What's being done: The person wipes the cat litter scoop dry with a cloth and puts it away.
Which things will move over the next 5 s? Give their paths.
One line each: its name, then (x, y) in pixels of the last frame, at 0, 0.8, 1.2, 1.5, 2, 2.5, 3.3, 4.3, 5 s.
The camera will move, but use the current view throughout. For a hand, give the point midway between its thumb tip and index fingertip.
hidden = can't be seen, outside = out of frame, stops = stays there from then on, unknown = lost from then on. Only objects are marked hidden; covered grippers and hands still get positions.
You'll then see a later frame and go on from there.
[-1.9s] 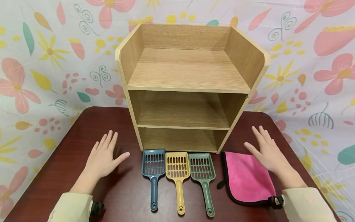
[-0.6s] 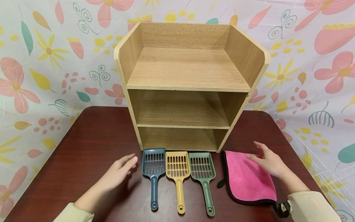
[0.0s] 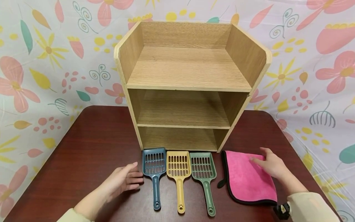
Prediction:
blue cat litter scoop: (155, 170) (154, 170) (150, 170) (148, 171) (143, 170) (145, 161) (174, 157) (191, 159) (195, 154)
pink cloth with black trim: (248, 176) (249, 176) (252, 170) (251, 167) (251, 165) (254, 164) (237, 159) (212, 162) (215, 164)
left hand: (143, 166) (156, 177) (151, 178) (149, 183) (139, 176) (138, 168) (163, 161) (184, 161) (184, 155)
right hand: (262, 153) (260, 157) (264, 152) (265, 150) (263, 150) (265, 148) (248, 141) (215, 149) (220, 148)

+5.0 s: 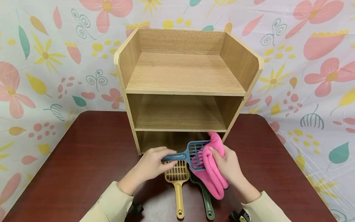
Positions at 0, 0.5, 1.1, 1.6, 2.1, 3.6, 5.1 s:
blue cat litter scoop: (193, 156) (193, 157) (192, 166) (195, 169) (192, 161) (191, 157) (196, 152)
pink cloth with black trim: (213, 166) (225, 163) (198, 155) (203, 160) (213, 161) (214, 163) (217, 154)
left hand: (182, 158) (180, 158) (180, 161) (181, 161) (177, 157) (175, 156) (186, 162)
right hand: (217, 150) (223, 150) (195, 147) (196, 156) (208, 153) (215, 147) (229, 145)

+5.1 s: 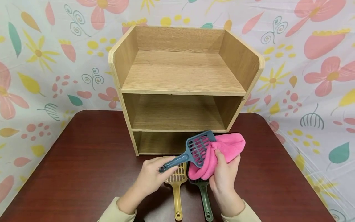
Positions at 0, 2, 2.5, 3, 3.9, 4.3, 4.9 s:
blue cat litter scoop: (194, 153) (188, 154) (183, 153) (187, 154) (182, 156) (180, 158) (184, 155)
pink cloth with black trim: (215, 155) (209, 169) (211, 158) (210, 164) (204, 150) (192, 149) (204, 147)
left hand: (183, 163) (170, 159) (166, 158) (170, 158) (172, 159) stops
right hand: (228, 146) (219, 146) (214, 148) (216, 148) (213, 147) (195, 154) (208, 150)

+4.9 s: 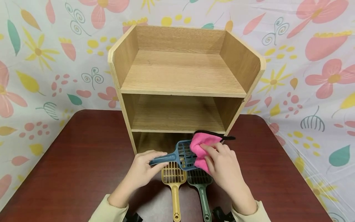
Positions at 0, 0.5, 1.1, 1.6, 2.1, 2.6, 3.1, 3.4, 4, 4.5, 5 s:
blue cat litter scoop: (183, 156) (182, 159) (182, 156) (184, 159) (185, 166) (185, 178) (185, 167) (184, 168) (186, 180) (185, 168) (186, 161)
pink cloth with black trim: (204, 149) (194, 156) (205, 153) (197, 156) (211, 151) (194, 166) (206, 168) (207, 170) (191, 170) (205, 168) (207, 166)
left hand: (174, 159) (176, 161) (173, 160) (176, 162) (172, 165) (179, 174) (173, 167) (172, 166) (178, 174) (173, 166) (175, 162)
right hand: (208, 152) (196, 157) (207, 153) (201, 155) (213, 149) (192, 162) (203, 154) (204, 155) (192, 162) (202, 154) (210, 145)

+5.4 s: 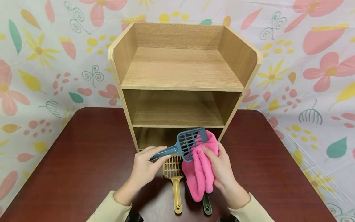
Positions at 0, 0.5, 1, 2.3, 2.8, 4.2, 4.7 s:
blue cat litter scoop: (185, 147) (191, 144) (189, 152) (192, 156) (189, 157) (185, 157) (180, 158)
pink cloth with black trim: (201, 166) (195, 162) (208, 157) (211, 171) (216, 164) (202, 151) (194, 155)
left hand: (174, 152) (184, 157) (182, 160) (179, 161) (176, 161) (178, 161) (180, 160)
right hand: (211, 142) (205, 147) (217, 146) (224, 146) (218, 142) (202, 155) (196, 157)

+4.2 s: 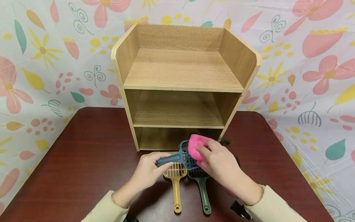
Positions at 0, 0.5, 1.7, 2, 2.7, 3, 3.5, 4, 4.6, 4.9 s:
blue cat litter scoop: (185, 157) (180, 157) (171, 138) (169, 127) (159, 88) (153, 80) (151, 78) (148, 70) (146, 64) (146, 62)
pink cloth with black trim: (202, 150) (194, 155) (226, 166) (227, 167) (227, 167) (226, 167) (229, 167) (230, 168) stops
left hand: (178, 161) (180, 160) (157, 148) (151, 136) (141, 99) (138, 89) (146, 102) (148, 96) (149, 84) (147, 80)
right hand: (202, 155) (196, 157) (228, 152) (229, 154) (229, 153) (229, 153) (232, 154) (234, 154) stops

